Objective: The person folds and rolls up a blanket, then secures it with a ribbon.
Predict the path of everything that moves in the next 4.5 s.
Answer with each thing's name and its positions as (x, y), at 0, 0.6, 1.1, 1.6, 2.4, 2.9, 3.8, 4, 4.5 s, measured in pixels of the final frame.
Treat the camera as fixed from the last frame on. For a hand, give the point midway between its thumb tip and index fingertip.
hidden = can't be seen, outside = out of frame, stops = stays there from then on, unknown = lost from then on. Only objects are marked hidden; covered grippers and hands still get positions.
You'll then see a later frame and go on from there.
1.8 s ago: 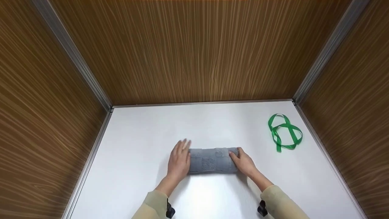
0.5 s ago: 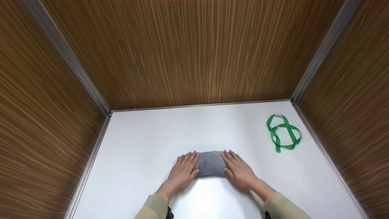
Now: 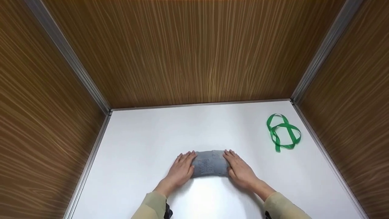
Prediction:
rolled gray blanket: (210, 163) (209, 168) (212, 169) (214, 170) (216, 170) stops
left hand: (198, 158) (198, 170) (208, 180) (216, 184) (221, 184) (221, 183) (219, 176) stops
right hand: (230, 159) (230, 151) (226, 146) (220, 144) (218, 146) (219, 146) (218, 147) stops

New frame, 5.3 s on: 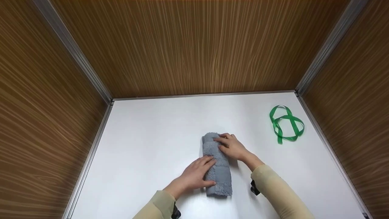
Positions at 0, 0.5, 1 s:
right hand: (219, 141) (220, 140) (249, 131)

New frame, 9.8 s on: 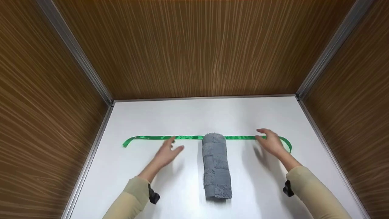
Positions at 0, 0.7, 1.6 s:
left hand: (182, 139) (212, 171) (214, 172)
right hand: (260, 131) (233, 150) (221, 152)

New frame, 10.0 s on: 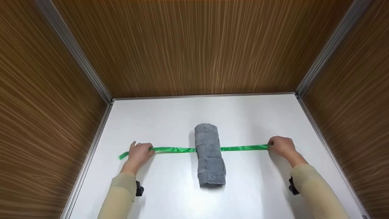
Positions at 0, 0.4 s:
left hand: (157, 150) (145, 148)
right hand: (272, 144) (284, 142)

